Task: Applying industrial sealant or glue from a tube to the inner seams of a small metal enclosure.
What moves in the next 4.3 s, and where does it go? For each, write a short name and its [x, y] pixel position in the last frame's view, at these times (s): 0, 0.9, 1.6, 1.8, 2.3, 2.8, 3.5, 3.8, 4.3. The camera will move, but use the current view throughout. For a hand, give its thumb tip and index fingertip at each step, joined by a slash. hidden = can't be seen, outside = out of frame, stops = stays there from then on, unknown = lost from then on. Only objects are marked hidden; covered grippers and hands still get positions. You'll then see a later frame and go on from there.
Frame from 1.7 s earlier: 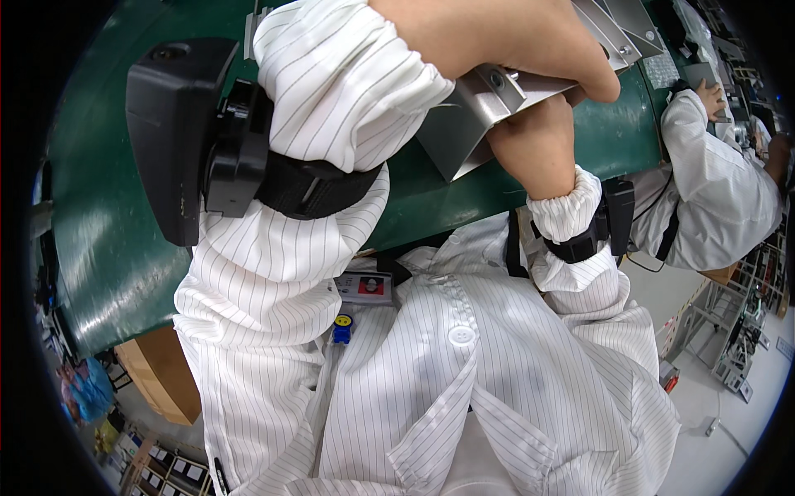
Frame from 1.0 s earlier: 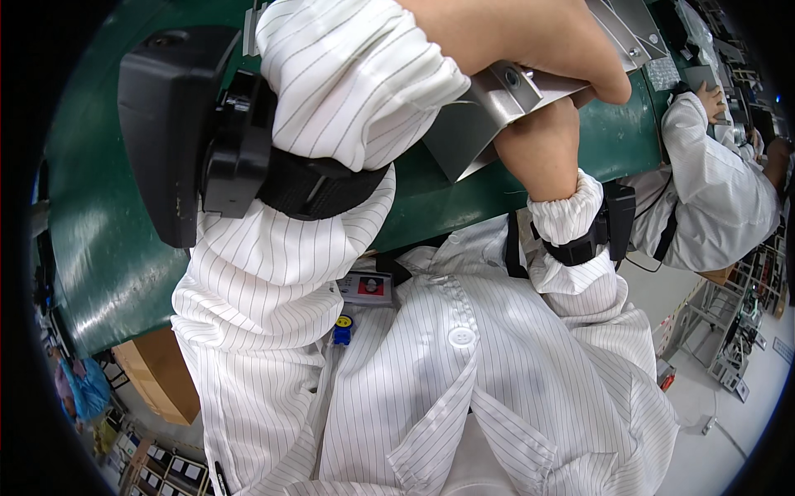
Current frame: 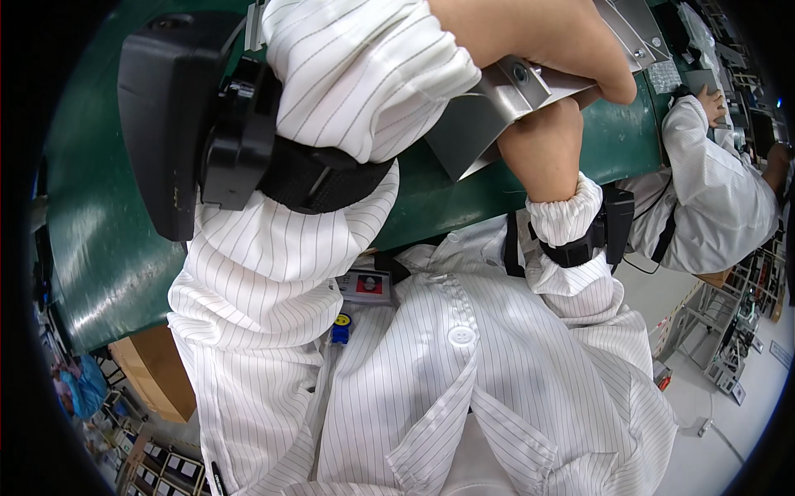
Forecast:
grey metal enclosure: [491, 112] [494, 73] [475, 25] [481, 26] [452, 23] [460, 9] [497, 25] [486, 19] [505, 60]
white sealant tube with nozzle: hidden hidden hidden hidden hidden hidden hidden [436, 88] [457, 76]
left hand: [664, 109]/[602, 21] [677, 44]/outside outside outside outside [471, 69]/outside [478, 57]/outside [511, 37]/outside [576, 40]/outside
right hand: [490, 91]/[506, 100] [507, 65]/[527, 77] [452, 74]/[458, 77] [453, 79]/[452, 77] [446, 81]/[450, 77] [464, 69]/[476, 70] [436, 73]/[438, 75] [427, 67]/[439, 69] [450, 61]/[456, 59]

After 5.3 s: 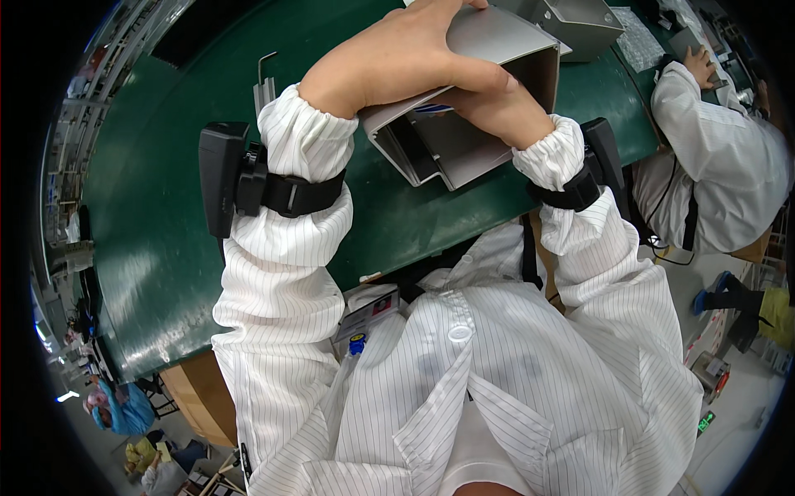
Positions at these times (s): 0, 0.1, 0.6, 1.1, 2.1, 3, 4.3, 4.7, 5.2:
grey metal enclosure: [462, 112] [462, 112] [455, 110] [447, 109] [442, 110] [437, 114] stops
left hand: [508, 77]/[467, 4] [509, 78]/[467, 4] [525, 80]/outside [519, 78]/outside [501, 76]/outside [484, 94]/outside [453, 85]/outside unknown

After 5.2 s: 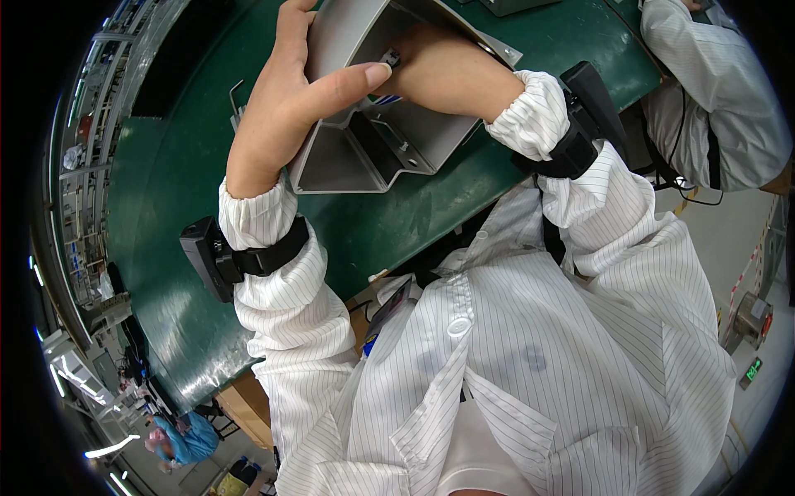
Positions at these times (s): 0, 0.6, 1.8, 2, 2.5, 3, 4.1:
grey metal enclosure: [383, 105] [386, 92] [232, 197] [226, 204] [211, 224] [206, 246] [198, 264]
white sealant tube with nozzle: [386, 98] [426, 115] [502, 74] [506, 77] [506, 74] [508, 73] [504, 67]
left hand: [382, 73]/outside [396, 84]/outside [174, 293]/[163, 267] [169, 297]/[165, 273] [169, 313]/[174, 271] [170, 332]/[170, 296] [182, 305]/[197, 289]
right hand: [380, 83]/[388, 74] [414, 119]/[432, 116] [515, 58]/[495, 71] [517, 60]/[495, 69] [519, 60]/[496, 67] [521, 60]/[490, 57] [518, 54]/[501, 67]

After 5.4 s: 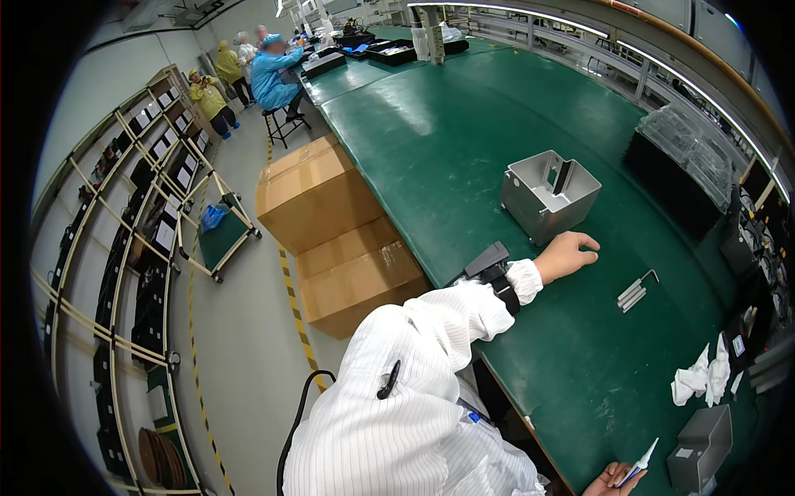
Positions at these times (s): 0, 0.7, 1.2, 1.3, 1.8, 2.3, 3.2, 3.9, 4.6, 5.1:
grey metal enclosure: [550, 196] [553, 184] [557, 186] [557, 184] [560, 190] [573, 181] [589, 188] stops
grey metal enclosure: [701, 449] [701, 449] [701, 449] [701, 449] [701, 449] [701, 449] [701, 449] [701, 449] [686, 435] [612, 372]
white sealant tube with nozzle: [636, 467] [639, 467] [639, 468] [639, 468] [636, 469] [626, 471] [622, 470] [624, 493] outside [631, 477]
hex key with short metal rods: [634, 293] [634, 293] [634, 293] [634, 293] [634, 293] [634, 293] [642, 295] [677, 374] stops
left hand: [591, 254]/[589, 231] [551, 215]/[541, 230] [557, 228]/[541, 224] [560, 227]/[545, 224] [556, 232]/[546, 230] [568, 222]/[557, 220] [629, 306]/[637, 276] [680, 440]/[731, 392] [676, 421]/[714, 379] [584, 347]/[619, 301]
right hand: [644, 474]/[634, 474] [645, 476]/[637, 470] [647, 475]/[638, 469] [648, 475]/[640, 465] [642, 480]/[634, 471] [634, 478]/[629, 470] [631, 475]/[621, 475] outside outside [636, 484]/[622, 474]

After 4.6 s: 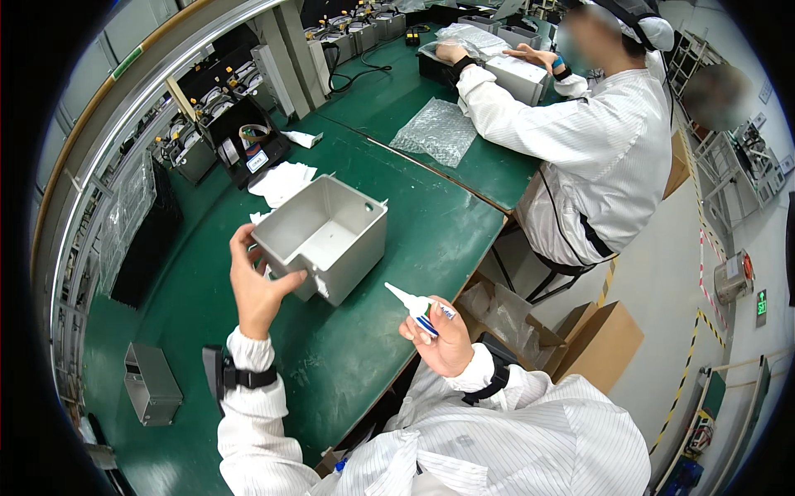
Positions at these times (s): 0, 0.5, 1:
grey metal enclosure: [323, 239] [262, 382] [252, 388]
white sealant tube with nozzle: [419, 310] [358, 332] [288, 370]
left hand: [300, 275]/[256, 228] [246, 422]/[204, 388] [269, 451]/[250, 436]
right hand: [438, 299]/[430, 323] [365, 322]/[358, 341] [313, 351]/[285, 362]

